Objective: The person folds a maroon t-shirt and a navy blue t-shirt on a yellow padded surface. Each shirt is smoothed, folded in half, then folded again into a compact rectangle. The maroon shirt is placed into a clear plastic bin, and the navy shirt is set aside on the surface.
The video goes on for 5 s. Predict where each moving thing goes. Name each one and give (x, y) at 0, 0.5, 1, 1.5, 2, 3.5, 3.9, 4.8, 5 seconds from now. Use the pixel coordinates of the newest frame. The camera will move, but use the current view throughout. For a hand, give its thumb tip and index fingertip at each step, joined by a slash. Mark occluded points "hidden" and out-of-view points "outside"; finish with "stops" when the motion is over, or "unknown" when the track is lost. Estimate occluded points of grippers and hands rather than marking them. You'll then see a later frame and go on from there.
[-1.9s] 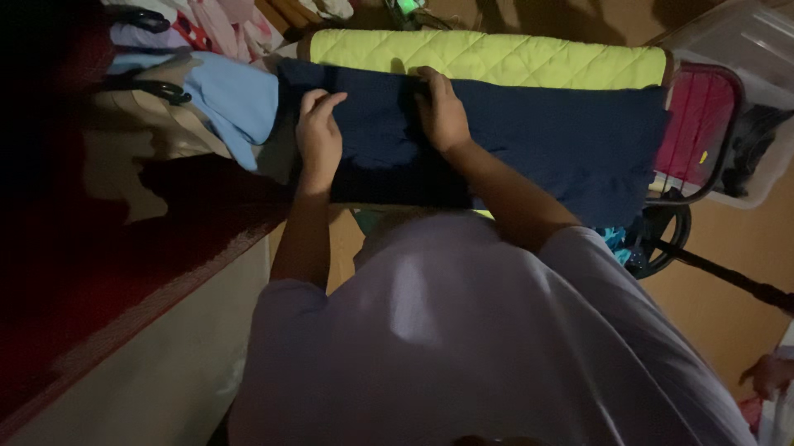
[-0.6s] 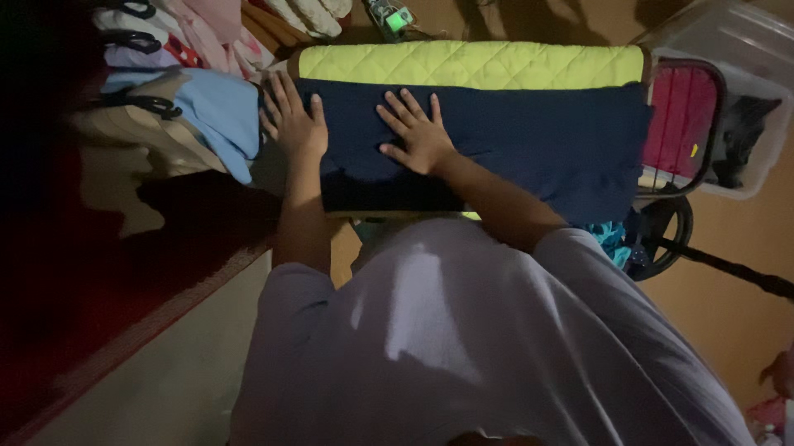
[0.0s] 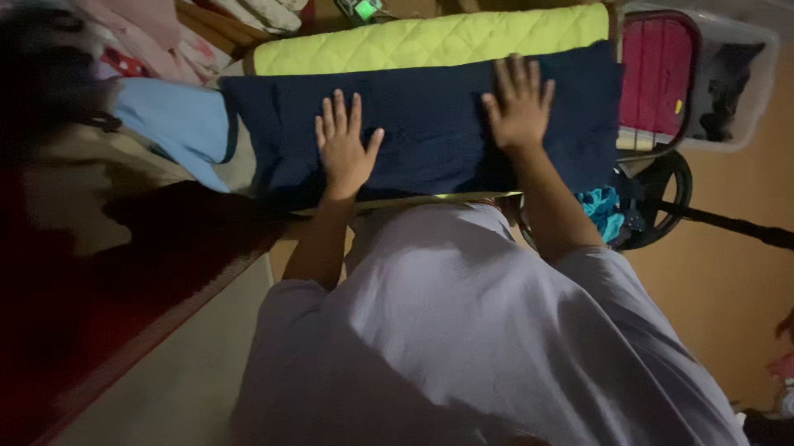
navy blue t-shirt: (428, 130) (428, 130) (440, 131) (440, 133) (439, 133) (384, 130) (385, 127) (395, 122) (400, 120)
left hand: (381, 127)/(353, 93) (382, 128)/(353, 93) (470, 150)/(448, 106) (494, 160)/(481, 115) (502, 164)/(490, 121) (354, 151)/(326, 108) (392, 159)/(391, 122) (511, 195)/(510, 175) (513, 173)/(515, 157)
right hand: (485, 95)/(500, 59) (585, 104)/(630, 83) (593, 120)/(630, 119) (597, 119)/(624, 102) (595, 117)/(601, 106) (454, 124)/(474, 81) (483, 60)/(483, 53) (503, 29)/(507, 18) (508, 31)/(512, 18)

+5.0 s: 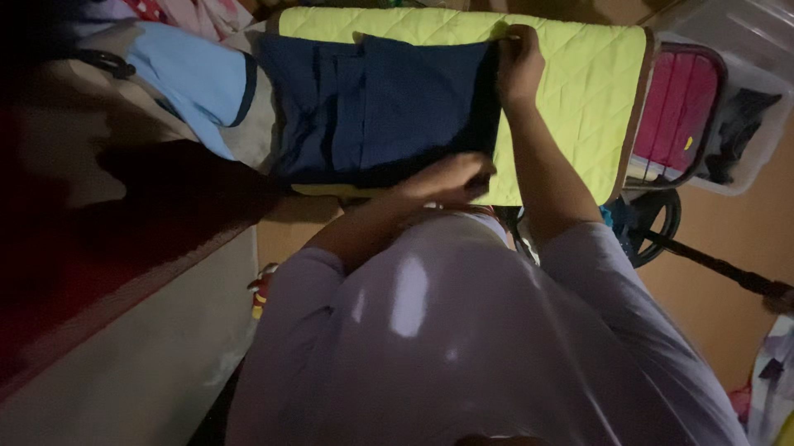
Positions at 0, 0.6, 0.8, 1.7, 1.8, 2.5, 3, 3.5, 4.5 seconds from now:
navy blue t-shirt: (385, 111) (388, 112) (385, 110) (385, 110) (385, 110) (385, 110) (389, 114) (482, 111) (436, 106)
left hand: (489, 183)/(493, 168) (390, 94)/(362, 78) (384, 94)/(370, 72) (417, 99)/(402, 62) (405, 109)/(389, 70) (393, 110)/(376, 76) (442, 151)/(418, 104) (467, 144)/(468, 98) (383, 104)/(404, 105)
right hand: (506, 42)/(511, 29) (426, 107)/(433, 68) (419, 106)/(427, 67) (409, 123)/(414, 83) (411, 144)/(415, 103) (472, 136)/(505, 106) (490, 114)/(485, 109) (543, 110)/(555, 63) (425, 173)/(426, 133)

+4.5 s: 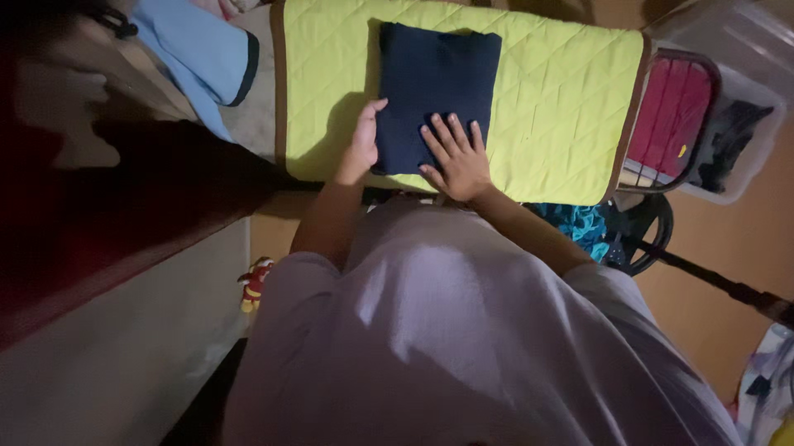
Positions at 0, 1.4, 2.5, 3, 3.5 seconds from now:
navy blue t-shirt: (437, 102) (439, 101) (438, 103) (447, 125) (446, 119)
left hand: (384, 97)/(403, 100) (455, 155)/(442, 109) (410, 120)/(427, 118) (385, 118)/(407, 113) (397, 124)/(396, 115)
right hand: (423, 167)/(426, 128) (433, 163)/(437, 125) (484, 112)/(516, 64) (496, 123)/(488, 106) (490, 117)/(490, 104)

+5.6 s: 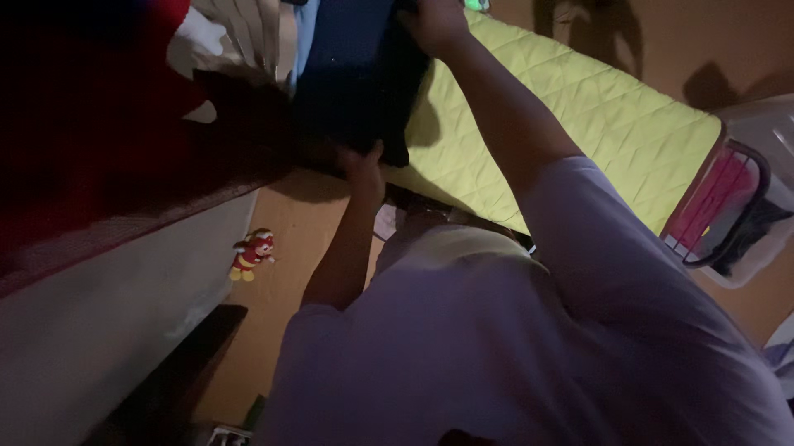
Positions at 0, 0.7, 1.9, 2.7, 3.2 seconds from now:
left hand: (383, 144)/(345, 125) (415, 82)/(396, 42) (478, 114)/(479, 70) (598, 305)/(610, 298) (611, 303)/(620, 298)

